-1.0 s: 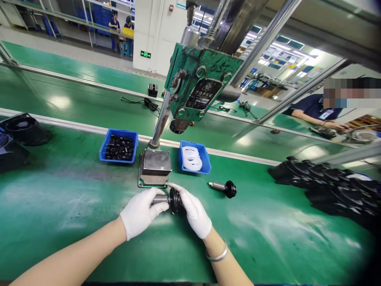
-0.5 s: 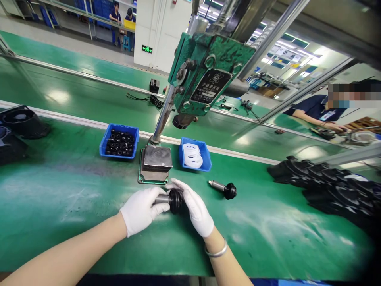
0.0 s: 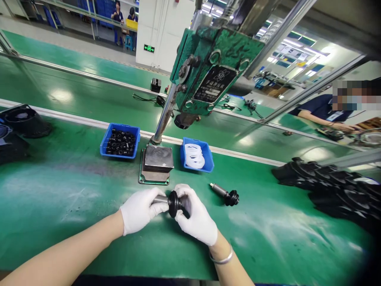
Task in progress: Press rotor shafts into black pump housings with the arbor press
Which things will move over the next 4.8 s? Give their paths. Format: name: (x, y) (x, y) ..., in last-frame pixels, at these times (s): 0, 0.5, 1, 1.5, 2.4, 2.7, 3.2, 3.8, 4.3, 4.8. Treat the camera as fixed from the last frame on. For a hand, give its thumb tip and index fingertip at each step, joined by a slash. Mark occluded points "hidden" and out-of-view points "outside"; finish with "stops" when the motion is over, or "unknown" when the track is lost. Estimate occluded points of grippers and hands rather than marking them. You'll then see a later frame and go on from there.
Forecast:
rotor shaft with black impeller: (171, 203) (174, 204) (182, 196) (181, 195) (182, 196) (190, 193) (191, 191) (185, 194) (182, 196) (178, 200)
small black bushing: hidden hidden hidden hidden hidden (130, 138) (168, 195) (164, 192) (162, 190) (160, 192)
left hand: (167, 205)/(165, 202) (168, 198)/(168, 195) (158, 184)/(160, 180) (124, 133)/(127, 131) (131, 133)/(126, 131) (134, 143)/(130, 137) (174, 205)/(167, 193) (169, 200)/(166, 189) (166, 196)/(165, 187) (163, 191)/(160, 188)
right hand: (178, 213)/(177, 198) (177, 210)/(183, 201) (191, 199)/(190, 193) (188, 197)/(189, 191) (189, 196)/(187, 191) (194, 192)/(194, 186) (195, 195)/(197, 185) (193, 197)/(193, 189) (190, 199)/(191, 191) (187, 211)/(191, 204)

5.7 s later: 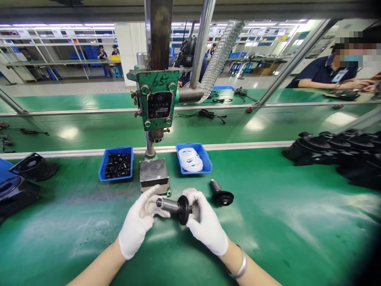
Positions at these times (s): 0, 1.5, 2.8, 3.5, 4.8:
rotor shaft with black impeller: (177, 208) (181, 200) (200, 222) (176, 263) (167, 230)
small black bushing: (160, 203) (165, 193) (179, 209) hidden hidden
black pump housing: (35, 168) (28, 165) (127, 249) (151, 271) (164, 238)
left hand: (160, 213)/(157, 187) (45, 168)/(45, 165) (133, 226)/(134, 213) (147, 265)/(148, 237) (172, 273)/(161, 196)
right hand: (184, 215)/(189, 207) (189, 202)/(186, 193) (217, 235)/(214, 216) (182, 277)/(185, 260) (164, 259)/(157, 222)

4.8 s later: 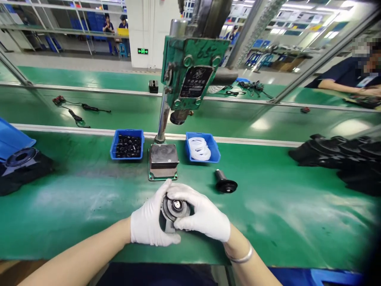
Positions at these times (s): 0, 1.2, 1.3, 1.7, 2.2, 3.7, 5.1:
rotor shaft with black impeller: (177, 206) (177, 201) (178, 200) (178, 201) (179, 202) (179, 203) (184, 193)
black pump housing: (174, 211) (176, 210) (177, 207) (177, 209) (178, 209) (179, 213) (183, 202)
white sealing ring: hidden hidden hidden hidden (202, 140) (179, 205) (184, 195)
left hand: (179, 239)/(172, 177) (178, 227)/(168, 175) (178, 226)/(168, 176) (174, 225)/(169, 178) (174, 227)/(169, 178) (167, 202)/(168, 206) (186, 222)/(176, 174)
right hand: (174, 228)/(168, 198) (235, 210)/(217, 214) (236, 200)/(223, 196) (205, 143)/(201, 139) (208, 139)/(205, 140) (181, 235)/(187, 208) (191, 219)/(193, 230)

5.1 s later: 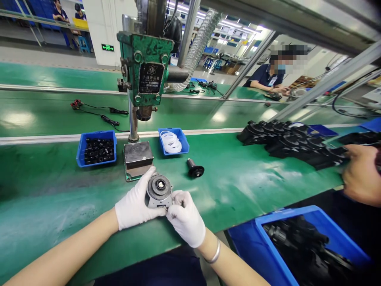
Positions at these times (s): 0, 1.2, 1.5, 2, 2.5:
rotor shaft with black impeller: (160, 185) (161, 185) (164, 187) (179, 189) (172, 192)
black pump housing: (160, 194) (160, 191) (163, 197) (175, 194) (172, 201)
left hand: (164, 211)/(151, 169) (163, 205)/(150, 169) (166, 217)/(155, 179) (150, 199)/(136, 167) (146, 191)/(137, 166)
right hand: (169, 208)/(171, 217) (183, 192)/(175, 183) (156, 217)/(153, 194) (164, 212)/(167, 199) (164, 220)/(163, 205)

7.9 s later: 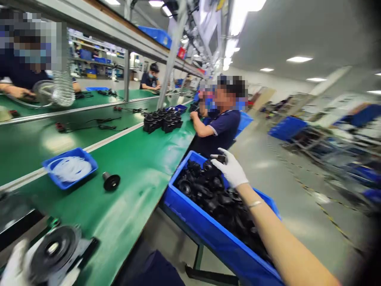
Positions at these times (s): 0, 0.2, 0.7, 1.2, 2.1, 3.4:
rotor shaft with black impeller: hidden (58, 245) (46, 255) (48, 253) hidden hidden
black pump housing: hidden (64, 255) (49, 266) (45, 267) outside outside
black pump cover with spout: (214, 165) (161, 195) (106, 237) (74, 227) (35, 262) outside
right hand: (213, 160)/(217, 150) (159, 186)/(155, 176) (105, 239)/(96, 218) (69, 225)/(62, 215) (30, 268)/(19, 250) unknown

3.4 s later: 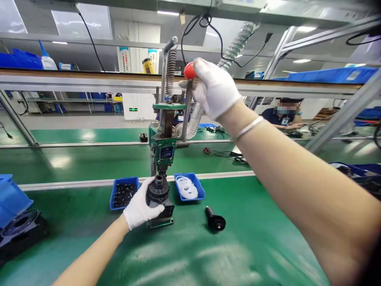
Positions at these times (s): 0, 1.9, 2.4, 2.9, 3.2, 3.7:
black pump housing: (158, 203) hidden hidden (261, 281) (294, 237) hidden
black pump cover with spout: (158, 188) hidden hidden (263, 257) (297, 224) hidden

